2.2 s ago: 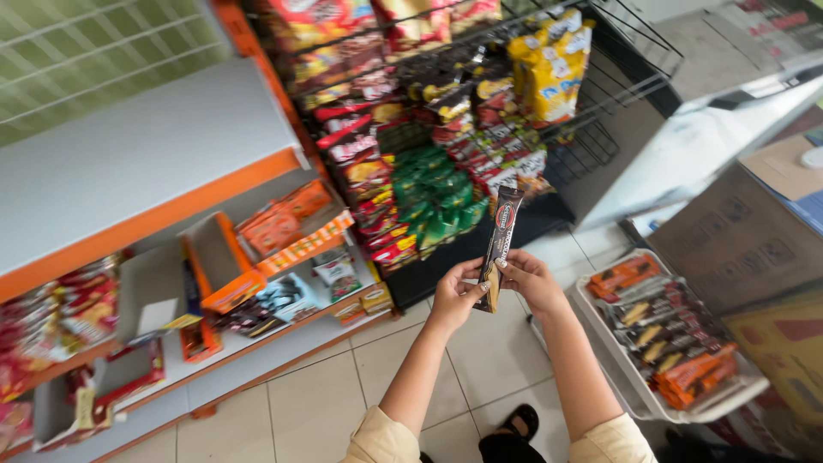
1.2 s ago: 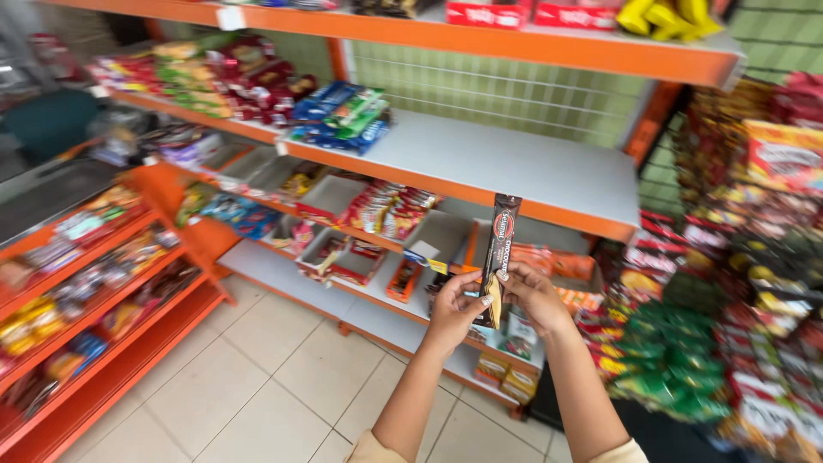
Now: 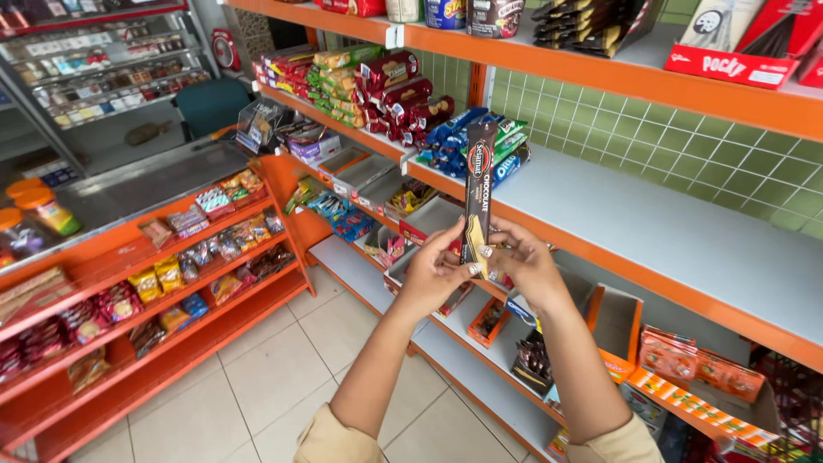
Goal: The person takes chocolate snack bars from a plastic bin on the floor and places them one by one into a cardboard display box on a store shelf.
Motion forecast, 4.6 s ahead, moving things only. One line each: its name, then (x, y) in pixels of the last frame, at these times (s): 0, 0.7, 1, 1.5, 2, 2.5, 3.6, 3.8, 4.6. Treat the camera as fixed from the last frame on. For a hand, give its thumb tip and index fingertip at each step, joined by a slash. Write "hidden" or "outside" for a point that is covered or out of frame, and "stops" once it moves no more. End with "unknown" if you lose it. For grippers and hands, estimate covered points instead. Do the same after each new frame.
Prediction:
dark brown Selamat chocolate wafer bar: (478, 199) (539, 88) (600, 64) (609, 61) (607, 28) (616, 29) (606, 26) (606, 26) hidden
left hand: (477, 270)/(461, 219) (519, 164)/(520, 112) (573, 117)/(578, 81) (596, 70)/(609, 40) (593, 43)/(607, 29) (611, 49)/(609, 45) (569, 60)/(572, 50) (588, 101)/(596, 84) (689, 450)/(721, 462)
right hand: (488, 260)/(489, 217) (531, 142)/(556, 95) (595, 103)/(603, 70) (631, 54)/(620, 42) (640, 33)/(637, 27) (634, 45)/(641, 37) (649, 81)/(660, 72) (670, 129)/(688, 119) outside

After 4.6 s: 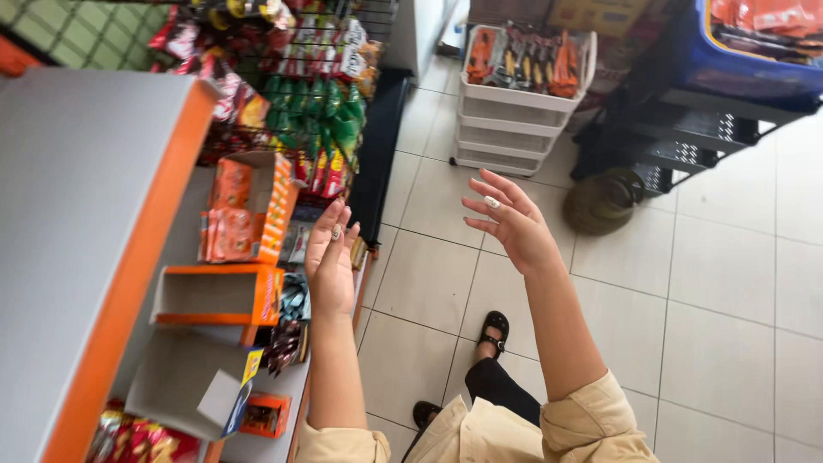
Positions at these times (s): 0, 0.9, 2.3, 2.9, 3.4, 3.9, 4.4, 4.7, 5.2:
dark brown Selamat chocolate wafer bar: hidden hidden (532, 78) (536, 70) (547, 22) outside outside outside (129, 131)
left hand: (340, 231)/(336, 206) (461, 133)/(460, 125) (525, 86)/(522, 80) (529, 73)/(528, 70) (538, 43)/(536, 36) outside outside outside (249, 203)/(129, 190)
right hand: (490, 204)/(484, 175) (600, 128)/(592, 121) (536, 87)/(540, 87) (538, 78)/(542, 76) (547, 26)/(549, 25) outside outside outside (348, 205)/(274, 168)

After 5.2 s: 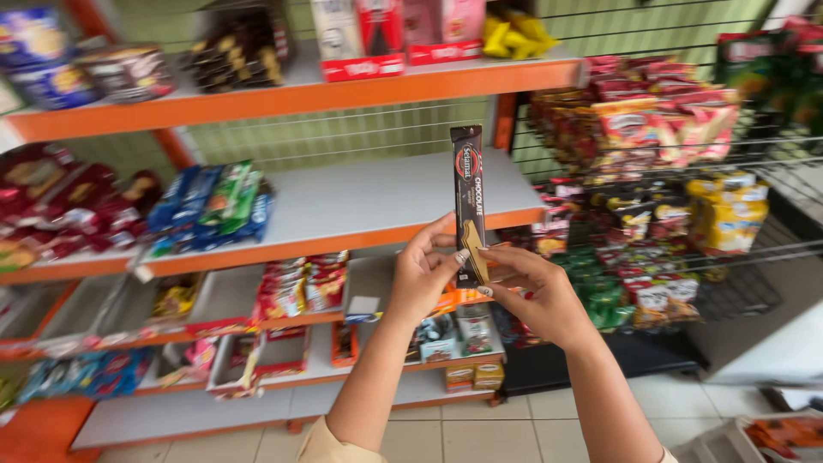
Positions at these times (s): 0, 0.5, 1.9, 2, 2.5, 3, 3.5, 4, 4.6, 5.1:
dark brown Selamat chocolate wafer bar: (469, 206) (275, 181) (254, 60) (261, 54) (273, 47) (266, 57) hidden hidden hidden hidden
left hand: (466, 256)/(451, 215) (283, 228)/(275, 195) (244, 66)/(244, 60) (259, 73)/(258, 69) (284, 66)/(283, 63) (206, 268)/(218, 251) (331, 271)/(370, 265) (464, 307)/(504, 310) (609, 326)/(649, 336) (674, 319)/(703, 336)
right hand: (484, 291)/(482, 253) (304, 241)/(275, 233) (281, 64)/(261, 50) (286, 68)/(268, 52) (308, 68)/(287, 53) (332, 215)/(330, 193) (514, 354)/(501, 323) outside outside outside

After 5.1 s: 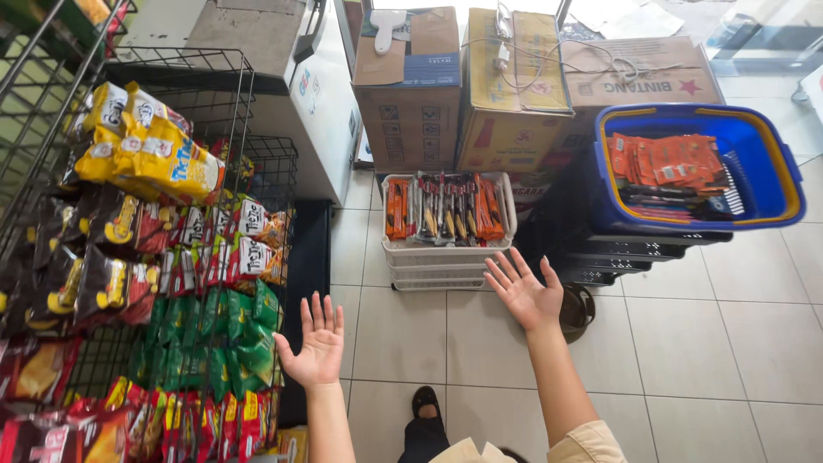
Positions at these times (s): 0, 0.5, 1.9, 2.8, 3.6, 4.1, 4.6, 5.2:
dark brown Selamat chocolate wafer bar: hidden hidden (432, 205) (332, 300) hidden hidden hidden hidden
left hand: (274, 333)/(302, 299) (348, 257)/(367, 249) (446, 218)/(430, 213) (369, 333)/(340, 323) outside unknown
right hand: (542, 257)/(511, 247) (497, 218)/(478, 220) (439, 227)/(441, 220) (356, 321)/(347, 308) outside unknown

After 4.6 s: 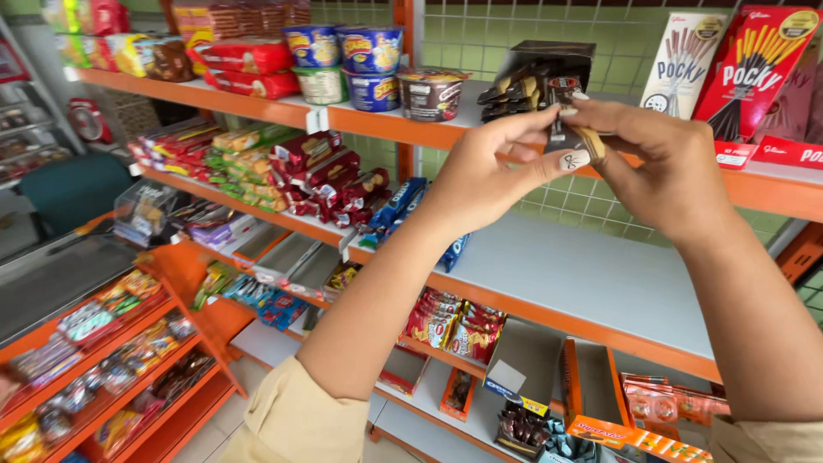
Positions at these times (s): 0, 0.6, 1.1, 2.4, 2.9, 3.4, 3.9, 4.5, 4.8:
dark brown Selamat chocolate wafer bar: (571, 118) (569, 92) (584, 102) (573, 93) (563, 88) hidden hidden hidden hidden
left hand: (566, 158)/(559, 107) (569, 107)/(568, 86) (579, 122)/(584, 93) (566, 81)/(546, 68) (542, 112)/(546, 74) (633, 305)/(665, 272) outside outside outside
right hand: (589, 150)/(574, 113) (592, 111)/(575, 86) (594, 128)/(587, 100) (576, 113)/(584, 84) (649, 194)/(666, 160) outside outside unknown

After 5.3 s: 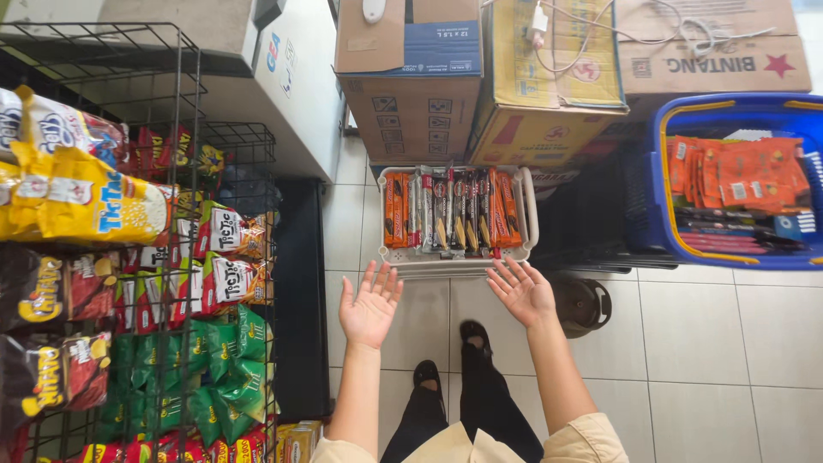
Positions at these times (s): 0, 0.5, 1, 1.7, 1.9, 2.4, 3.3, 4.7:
dark brown Selamat chocolate wafer bar: hidden (465, 206) (465, 206) (468, 206) (478, 215) (445, 201) outside hidden
left hand: (343, 278)/(372, 262) (432, 216)/(438, 217) (448, 217)/(448, 222) (473, 224)/(459, 229) (479, 234)/(466, 236) (453, 243)/(438, 216) outside unknown
right hand: (524, 263)/(507, 257) (477, 221)/(474, 221) (464, 234)/(467, 225) (473, 243)/(473, 234) (483, 251)/(484, 238) (453, 236)/(451, 219) outside unknown

